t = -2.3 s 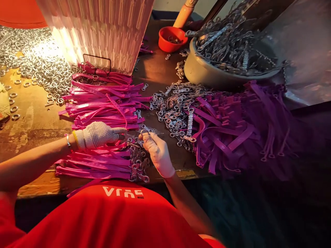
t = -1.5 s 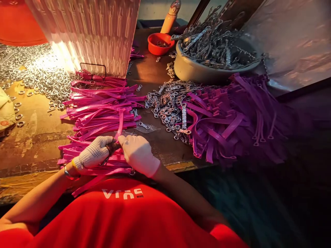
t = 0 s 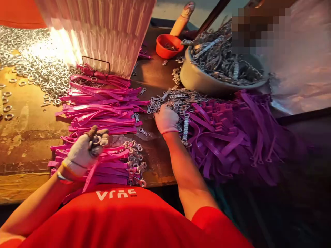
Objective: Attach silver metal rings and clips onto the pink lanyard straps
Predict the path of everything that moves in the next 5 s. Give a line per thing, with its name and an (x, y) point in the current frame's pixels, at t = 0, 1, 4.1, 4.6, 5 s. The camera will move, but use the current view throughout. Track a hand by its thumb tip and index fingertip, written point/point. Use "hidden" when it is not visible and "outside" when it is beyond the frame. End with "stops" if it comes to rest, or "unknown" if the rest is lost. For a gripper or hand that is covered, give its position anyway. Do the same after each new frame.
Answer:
handful of silver rings: (98, 141) (95, 168) hidden hidden hidden
pink lanyard strap: hidden hidden (121, 120) (113, 131) (108, 139)
silver metal clip: (156, 110) (114, 149) hidden hidden (131, 139)
left hand: (97, 130)/(104, 131) (107, 151)/(107, 152) unknown
right hand: (156, 113)/(163, 110) (112, 152)/(112, 143) (105, 149)/(105, 140) unknown

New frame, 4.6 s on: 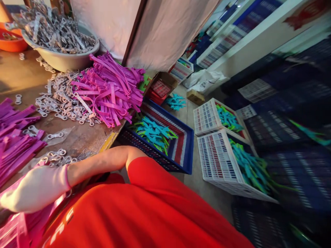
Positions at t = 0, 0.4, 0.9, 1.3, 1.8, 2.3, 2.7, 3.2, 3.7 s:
handful of silver rings: hidden hidden (5, 204) (5, 225) (1, 236) (3, 236) outside (2, 225) hidden
pink lanyard strap: outside (1, 197) hidden hidden hidden hidden hidden hidden hidden
silver metal clip: hidden hidden hidden (44, 119) (45, 132) outside (16, 205) (10, 189) (19, 162)

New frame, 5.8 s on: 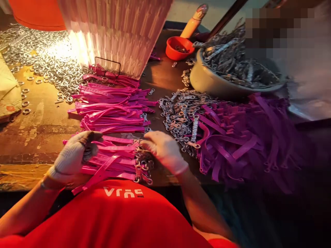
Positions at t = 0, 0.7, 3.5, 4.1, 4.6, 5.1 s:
pink lanyard strap: hidden hidden (94, 142) (101, 138) (118, 144) hidden
silver metal clip: (149, 130) (132, 141) hidden (125, 146) (137, 145) hidden
left hand: (94, 134)/(100, 134) (117, 142)/(120, 148) (120, 157)/(118, 161) (117, 155)/(117, 159) (102, 148)/(105, 150) (114, 136)/(121, 138)
right hand: (141, 141)/(144, 140) (133, 144)/(131, 137) (127, 153)/(116, 150) (125, 152)/(122, 145) (130, 153)/(137, 151) (144, 118)/(145, 115)

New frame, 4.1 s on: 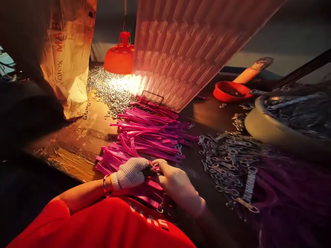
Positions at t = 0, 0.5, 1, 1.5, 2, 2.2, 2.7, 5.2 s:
handful of silver rings: hidden hidden (137, 167) (136, 170) (136, 176) (135, 180) (130, 170) hidden
pink lanyard strap: (133, 150) (148, 161) hidden hidden hidden hidden hidden hidden
silver metal clip: (154, 166) (167, 169) hidden hidden hidden hidden hidden hidden
silver metal clip: (179, 148) (179, 148) (178, 143) (184, 155) (157, 160) (155, 163) (155, 162) (168, 157)
left hand: (146, 171)/(145, 175) (134, 159)/(136, 162) (148, 152)/(153, 156) (150, 162)/(156, 159) (154, 168)/(153, 173) (151, 168)/(152, 172) (142, 164)/(150, 164) unknown
right hand: (153, 171)/(151, 164) (158, 174)/(165, 176) (178, 146)/(179, 143) (185, 155)/(182, 152) (155, 163)/(154, 156) (155, 165)/(155, 158) (154, 162)/(155, 159) (166, 162)/(161, 160)

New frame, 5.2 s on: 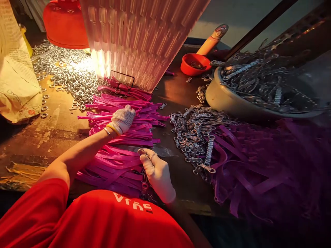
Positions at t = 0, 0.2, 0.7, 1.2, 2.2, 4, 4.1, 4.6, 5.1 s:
pink lanyard strap: hidden (112, 120) (113, 140) (115, 140) hidden hidden hidden hidden hidden
pink lanyard strap: hidden hidden hidden hidden hidden hidden (124, 125) (116, 147) (114, 150)
silver metal clip: (143, 153) (144, 152) (132, 165) (131, 166) hidden hidden hidden hidden hidden
silver metal clip: hidden hidden hidden hidden (179, 130) (151, 155) (152, 155) (134, 165) (130, 173)
right hand: (142, 155)/(138, 153) (144, 154)/(140, 147) (137, 168)/(134, 166) (132, 172)/(136, 166) (180, 133)/(182, 130) (153, 159)/(148, 152) (154, 158)/(148, 150) (135, 168)/(133, 162) (129, 179)/(134, 174)

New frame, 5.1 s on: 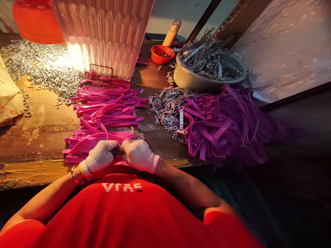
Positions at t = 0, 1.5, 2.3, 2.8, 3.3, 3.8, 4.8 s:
pink lanyard strap: hidden hidden (113, 101) (110, 106) (100, 121) (99, 125) (96, 126)
silver metal clip: hidden (117, 136) (134, 129) (132, 126) (117, 137) (115, 143) (119, 151)
left hand: (118, 151)/(119, 155) (117, 135)/(115, 141) (133, 106)/(133, 107) (124, 115)/(126, 121) (113, 134)/(112, 144) (114, 150)/(117, 151) unknown
right hand: (122, 153)/(126, 149) (119, 138)/(115, 137) (135, 132)/(132, 130) (135, 129)/(129, 123) (121, 140)/(117, 138) (117, 143)/(115, 141) (120, 153)/(125, 151)

